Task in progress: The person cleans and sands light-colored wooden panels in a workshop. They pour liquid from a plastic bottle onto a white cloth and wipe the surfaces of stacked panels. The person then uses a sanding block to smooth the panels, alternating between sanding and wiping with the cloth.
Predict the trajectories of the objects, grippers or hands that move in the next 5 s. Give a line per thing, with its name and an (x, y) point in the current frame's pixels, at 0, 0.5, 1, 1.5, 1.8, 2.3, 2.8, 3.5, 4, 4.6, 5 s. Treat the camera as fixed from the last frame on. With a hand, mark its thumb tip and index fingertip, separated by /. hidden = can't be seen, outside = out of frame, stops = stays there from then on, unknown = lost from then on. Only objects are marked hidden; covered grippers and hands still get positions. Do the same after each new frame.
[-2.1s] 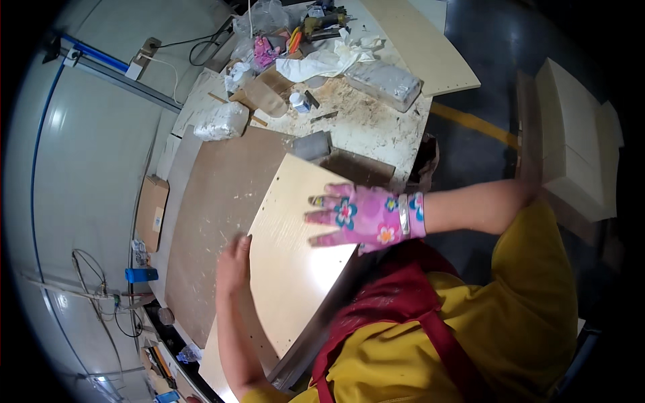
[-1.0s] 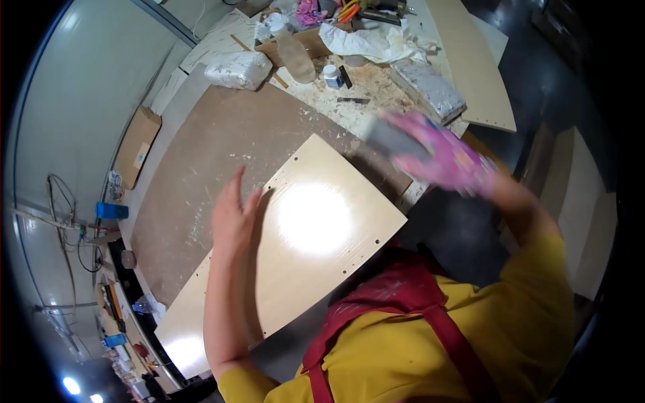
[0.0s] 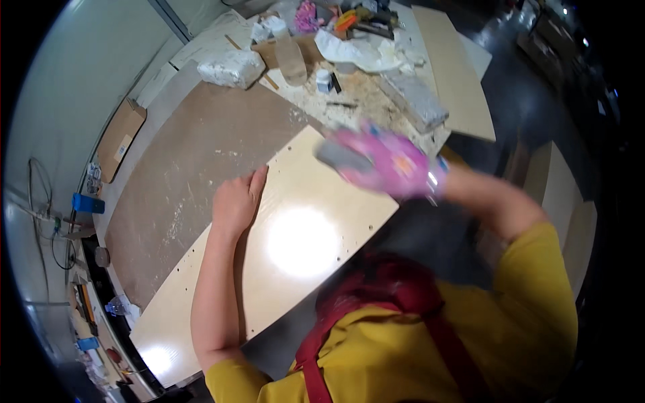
gray sanding block: (345, 157) (320, 101) (342, 126) (415, 197) (340, 143) (361, 171) (288, 327) (425, 218) (324, 282) (274, 323) (234, 338)
light wooden panel: (264, 260) (264, 254) (260, 260) (258, 263) (256, 263) (251, 262) (255, 258) (244, 268) (233, 274) (211, 282) (206, 295)
left hand: (262, 167)/(255, 180) (261, 167)/(254, 184) (256, 168)/(250, 183) (265, 164)/(258, 170) (268, 161)/(261, 168) (265, 161)/(259, 164) (256, 189)/(245, 157) (255, 205)/(244, 176) (259, 204)/(246, 174) (158, 302)/(150, 289) (158, 301)/(154, 292)
right hand: (340, 166)/(328, 128) (313, 127)/(303, 100) (342, 147)/(333, 105) (410, 211)/(411, 164) (349, 163)/(354, 127) (363, 181)/(362, 141) (306, 317)/(289, 290) (416, 224)/(429, 195) (328, 290)/(320, 264) (314, 327)/(281, 313) (270, 341)/(237, 323)

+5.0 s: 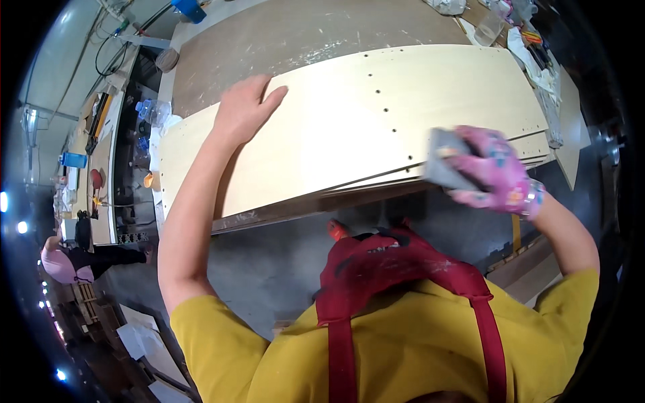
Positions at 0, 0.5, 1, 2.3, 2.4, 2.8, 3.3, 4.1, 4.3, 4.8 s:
gray sanding block: (450, 162) (247, 206) (128, 122) (198, 89) (181, 94) (310, 44) (528, 59) (563, 109) (564, 114) (593, 137)
light wooden panel: (353, 121) (341, 116) (230, 147) (288, 132) (289, 132) (315, 127) (381, 113) (398, 95) (400, 83) (459, 81)
left hand: (283, 89)/(269, 84) (202, 124)/(200, 111) (215, 180)/(214, 162) (291, 166)/(269, 130) (291, 165)/(269, 126) (292, 168)/(271, 124) (278, 172)/(261, 129) (303, 70)/(292, 67) (300, 54)/(289, 54) (254, 106)/(240, 77)
right hand: (452, 197)/(440, 154) (269, 232)/(238, 204) (146, 148)/(134, 125) (185, 111)/(195, 97) (177, 112)/(187, 97) (290, 68)/(300, 58) (516, 62)/(516, 51) (570, 110)/(564, 104) (575, 119)/(567, 110) (601, 154)/(597, 143)

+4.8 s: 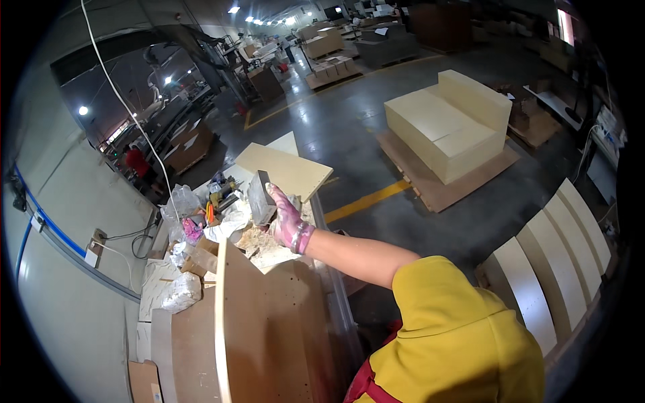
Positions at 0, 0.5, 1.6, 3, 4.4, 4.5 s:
gray sanding block: (261, 198) (267, 224) (262, 274) (224, 276) (253, 238) (261, 229)
light wooden panel: (247, 358) (271, 373) (280, 376) (279, 359) stops
left hand: outside outside (264, 373)/(235, 363) (241, 305)/(236, 321) (232, 309)/(233, 314) (233, 307)/(233, 313)
right hand: (271, 189)/(266, 186) (256, 217)/(251, 223) (265, 283)/(248, 271) (240, 280)/(226, 272) (266, 254)/(255, 242) (266, 239)/(260, 227)

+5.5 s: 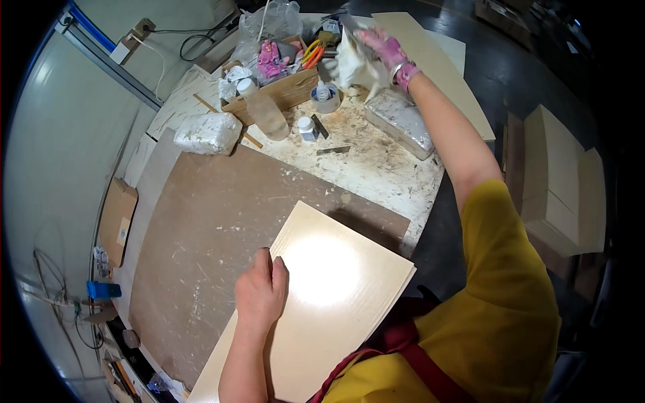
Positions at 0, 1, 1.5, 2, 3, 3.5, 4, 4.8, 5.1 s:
gray sanding block: (357, 33) (322, 375) (385, 233) (349, 221) (367, 200) (383, 147) (229, 320) (193, 377) (190, 363)
white cloth: (359, 64) (327, 242) (168, 282) (173, 348) (253, 390) (244, 392) (245, 382) outside outside
light wooden panel: (297, 332) (284, 303) stops
left hand: (278, 260)/(270, 263) (362, 263)/(368, 229) (172, 286)/(160, 250) (170, 346)/(167, 332) (288, 388)/(252, 382) (254, 398)/(244, 390) (265, 392)/(254, 383) outside outside
right hand: (356, 33)/(368, 28) (337, 388)/(300, 362) (439, 222)/(370, 217) (388, 205)/(340, 211) (390, 197)/(349, 192) (391, 159)/(384, 121) (252, 321)/(238, 304) (201, 384)/(191, 370) (196, 371)/(186, 354)

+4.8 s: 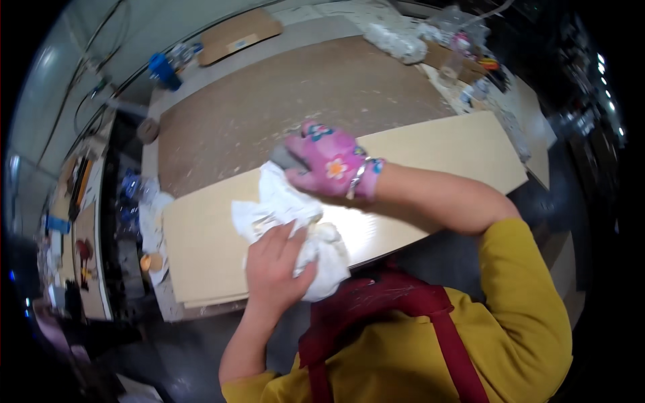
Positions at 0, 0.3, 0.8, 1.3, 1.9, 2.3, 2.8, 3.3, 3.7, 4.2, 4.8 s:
gray sanding block: (290, 158) (315, 136) (176, 202) (152, 230) (169, 266) (377, 110) (383, 124) (370, 124) (335, 257) (218, 302) (392, 213)
white cloth: (292, 230) (300, 248) (307, 233) (307, 237) (318, 256) (264, 238) (190, 199) (188, 177) (211, 189) (219, 186) (202, 182)
light wooden panel: (353, 201) (353, 201) (353, 201) (353, 201) (353, 201) (353, 201) (340, 197) (336, 190) (333, 184) (336, 184) (337, 180)
left hand: (309, 257)/(304, 233) (333, 283)/(328, 248) (335, 276)/(333, 244) (337, 272)/(334, 239) (337, 276)/(329, 240) (284, 262)/(274, 224) (183, 193)/(176, 186) (186, 173)/(180, 175) (208, 187)/(199, 177) (210, 187)/(198, 174) (190, 185)/(188, 174)
right hand: (298, 170)/(296, 149) (318, 148)/(317, 126) (177, 212)/(183, 193) (162, 233)/(152, 224) (169, 241)/(154, 231) (389, 100)/(380, 95) (401, 118)/(386, 107) (388, 116)/(371, 104) (357, 280)/(331, 251) (241, 315)/(210, 299) (377, 251)/(389, 210)

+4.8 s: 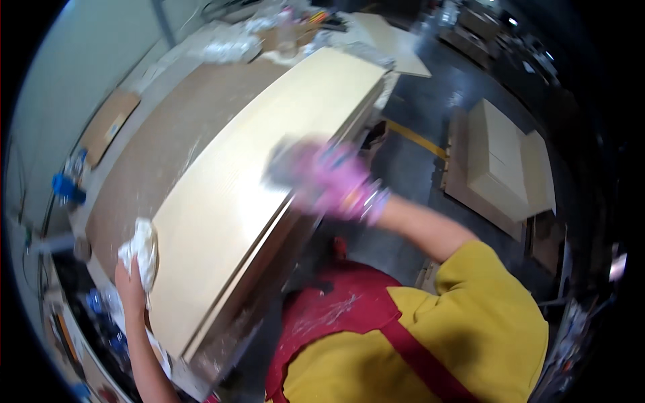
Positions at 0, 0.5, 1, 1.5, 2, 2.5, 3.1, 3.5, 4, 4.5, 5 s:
gray sanding block: (285, 166) (321, 139) (351, 81) (367, 41) (362, 53) (364, 55) (368, 59) (365, 54) (378, 52) (396, 64) (332, 58)
white cloth: (141, 252) (135, 259) (211, 165) (197, 162) (162, 151) (162, 99) (180, 120) (190, 97) (232, 134) (284, 65) (287, 102)
light wooden panel: (247, 186) (250, 161) (254, 145) (255, 151) (211, 148) (209, 85) (206, 124) (214, 123) stops
left hand: (133, 259)/(128, 253) (126, 264)/(122, 255) (211, 160)/(205, 146) (199, 151)/(194, 154) (166, 140)/(164, 143) (161, 94)/(159, 86) (180, 114)/(175, 114) (189, 87)/(188, 89) (226, 128)/(218, 122) (278, 55)/(273, 49) (282, 90)/(271, 91)
right hand: (296, 203)/(282, 166) (329, 169)/(318, 136) (352, 102)/(342, 71) (373, 40)/(367, 34) (370, 48)/(363, 45) (371, 53)/(365, 48) (373, 57)/(370, 49) (374, 49)/(368, 45) (395, 48)/(380, 47) (401, 60)/(391, 58) (337, 64)/(326, 48)

